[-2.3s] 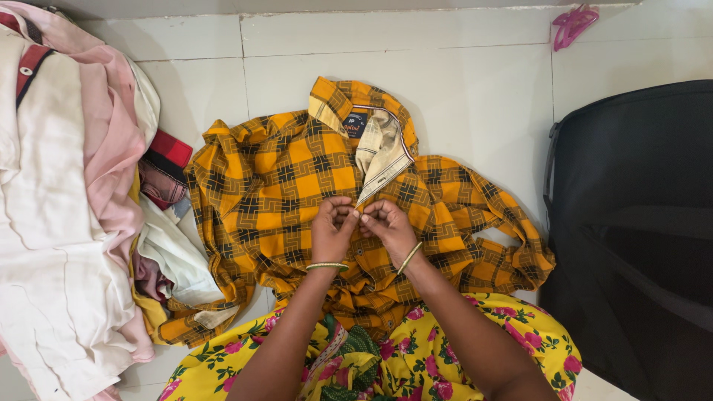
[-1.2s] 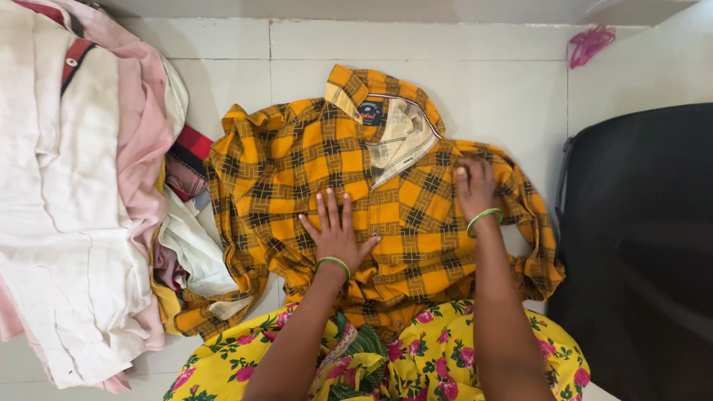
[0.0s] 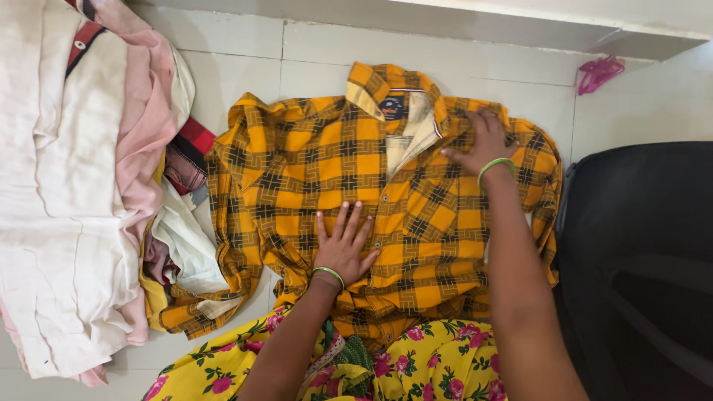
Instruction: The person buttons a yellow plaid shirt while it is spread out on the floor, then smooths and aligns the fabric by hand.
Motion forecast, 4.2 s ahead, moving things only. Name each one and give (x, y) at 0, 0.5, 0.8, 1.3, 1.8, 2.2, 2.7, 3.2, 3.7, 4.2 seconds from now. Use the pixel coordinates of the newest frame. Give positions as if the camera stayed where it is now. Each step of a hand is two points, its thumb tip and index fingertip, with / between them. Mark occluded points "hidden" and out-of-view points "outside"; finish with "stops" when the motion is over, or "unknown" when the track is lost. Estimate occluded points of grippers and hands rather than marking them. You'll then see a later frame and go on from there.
left hand: (378, 251)/(368, 216) (379, 251)/(369, 216) (378, 250)/(369, 217) (376, 248)/(363, 211) (377, 248)/(366, 211) (378, 253)/(384, 225) stops
right hand: (444, 152)/(470, 114) (334, 166)/(328, 140) (298, 137)/(295, 103) (364, 237)/(363, 199) (451, 165)/(469, 137) (366, 179)/(378, 142) (354, 151)/(368, 113) (375, 97)/(391, 66) (361, 90)/(376, 83) (370, 107)/(351, 95)

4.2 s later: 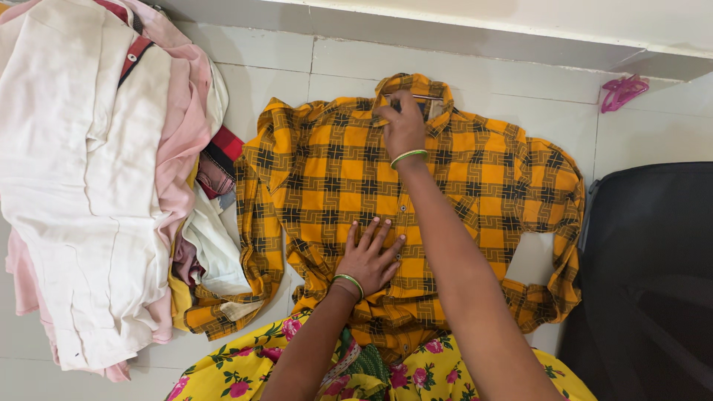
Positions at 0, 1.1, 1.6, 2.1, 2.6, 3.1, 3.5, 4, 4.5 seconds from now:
yellow plaid shirt: (401, 212) (403, 217) (390, 237) (396, 255) (391, 277) (389, 273) (390, 269) (390, 260) (391, 263)
left hand: (397, 264)/(403, 237) (400, 262)/(404, 233) (372, 217)/(348, 188) (372, 218)/(372, 214) (353, 274)/(366, 266) (327, 255)/(334, 252) (329, 254)/(333, 243) (337, 267)/(335, 254) (317, 242)/(313, 226)
right hand: (394, 123)/(377, 111) (441, 126)/(444, 119) (426, 251)/(428, 219) (432, 291)/(439, 252) (464, 288)/(464, 274) (466, 295)/(468, 283) (469, 277)/(479, 262) (483, 264)/(492, 250) (481, 276)/(494, 254)

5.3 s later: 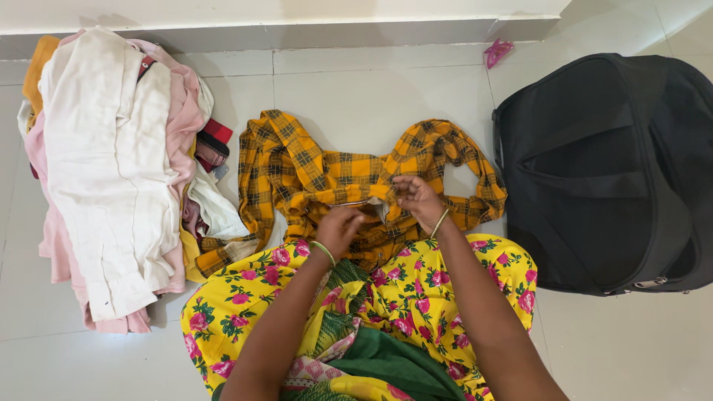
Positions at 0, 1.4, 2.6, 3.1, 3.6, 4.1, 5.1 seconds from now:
yellow plaid shirt: (354, 196) (360, 196) (357, 197) (357, 197) (357, 195) (357, 195) (361, 178)
left hand: (362, 217)/(361, 215) (346, 208)/(346, 195) (295, 201)/(296, 192) (301, 198)/(300, 194) (303, 198)/(306, 193) (312, 203)/(320, 196) (305, 121)/(291, 114)
right hand: (398, 202)/(396, 180) (398, 205)/(402, 199) (416, 196)/(417, 192) (418, 196)/(419, 191) (420, 196)/(418, 190) (419, 199)/(408, 191) (418, 135)/(424, 111)

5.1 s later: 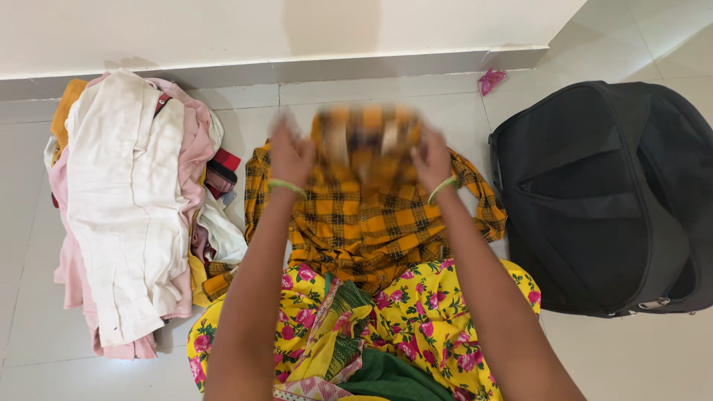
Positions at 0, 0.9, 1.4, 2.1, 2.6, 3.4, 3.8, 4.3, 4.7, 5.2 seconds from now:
yellow plaid shirt: (362, 198) (363, 189) (361, 191) (362, 183) (363, 181) (367, 190) (368, 189) (346, 237) (244, 265) (232, 246)
left hand: (309, 145)/(295, 138) (379, 307)/(377, 298) (392, 322)/(388, 311) (371, 267)/(363, 255) (326, 247)/(307, 238) (346, 246)/(354, 256) (312, 230)/(321, 231) (273, 204)/(282, 197) (78, 217)/(77, 205) (202, 96)/(188, 78)
right hand: (416, 157)/(422, 135) (380, 270)/(379, 242) (378, 275)/(375, 244) (390, 245)/(392, 223) (372, 263)/(368, 243) (369, 263)/(365, 246) (361, 267)/(357, 255) (338, 348)/(329, 344) outside/(277, 394) (398, 279)/(385, 254)

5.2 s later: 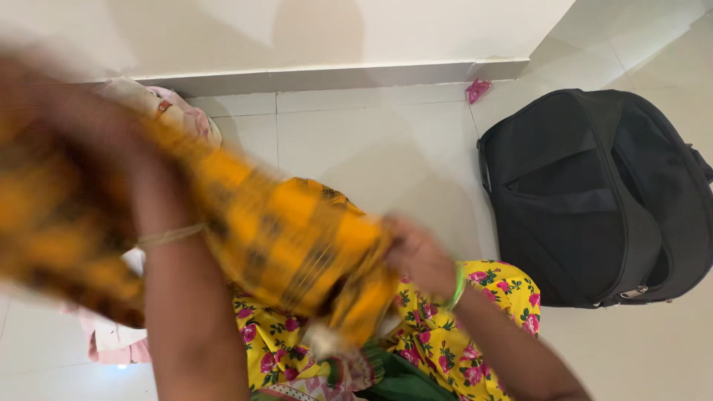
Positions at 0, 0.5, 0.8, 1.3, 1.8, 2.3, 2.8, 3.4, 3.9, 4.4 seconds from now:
yellow plaid shirt: (228, 223) (356, 144) (361, 143) (362, 147) (355, 139) (355, 135) (361, 147) stops
left hand: (200, 85)/(187, 68) (279, 161)/(273, 151) (249, 207)/(235, 206) (252, 217)/(220, 203) (251, 222)/(235, 204) (252, 221)/(232, 203) (252, 221)/(235, 206) (252, 197)/(249, 196) (282, 211)/(274, 206) (287, 198)/(279, 194)
right hand: (387, 252)/(374, 229) (434, 172)/(437, 162) (406, 227)/(408, 200) (436, 219)/(433, 204) (475, 162)/(468, 158) (488, 141)/(484, 140) (466, 214)/(468, 206) (446, 229)/(447, 219) stops

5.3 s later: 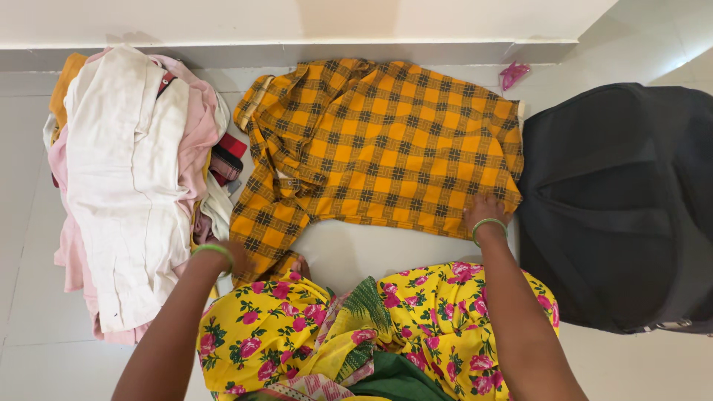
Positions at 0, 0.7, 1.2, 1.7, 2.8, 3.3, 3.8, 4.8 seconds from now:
yellow plaid shirt: (377, 150) (378, 146) (365, 159) (364, 155) (358, 156) (356, 158) (353, 163) (361, 147)
left hand: (257, 264)/(241, 263) (296, 190)/(274, 158) (288, 221)/(264, 196) (278, 164)/(270, 165) (330, 183)/(312, 162) (329, 184)/(312, 163) (336, 194)/(328, 188) (336, 195)/(329, 186)
right hand: (465, 211)/(477, 197) (442, 192)/(460, 165) (442, 186)/(453, 162) (396, 203)/(391, 181) (424, 194)/(425, 171) (475, 185)/(489, 165) (475, 189)/(491, 168) (461, 134)/(462, 134)

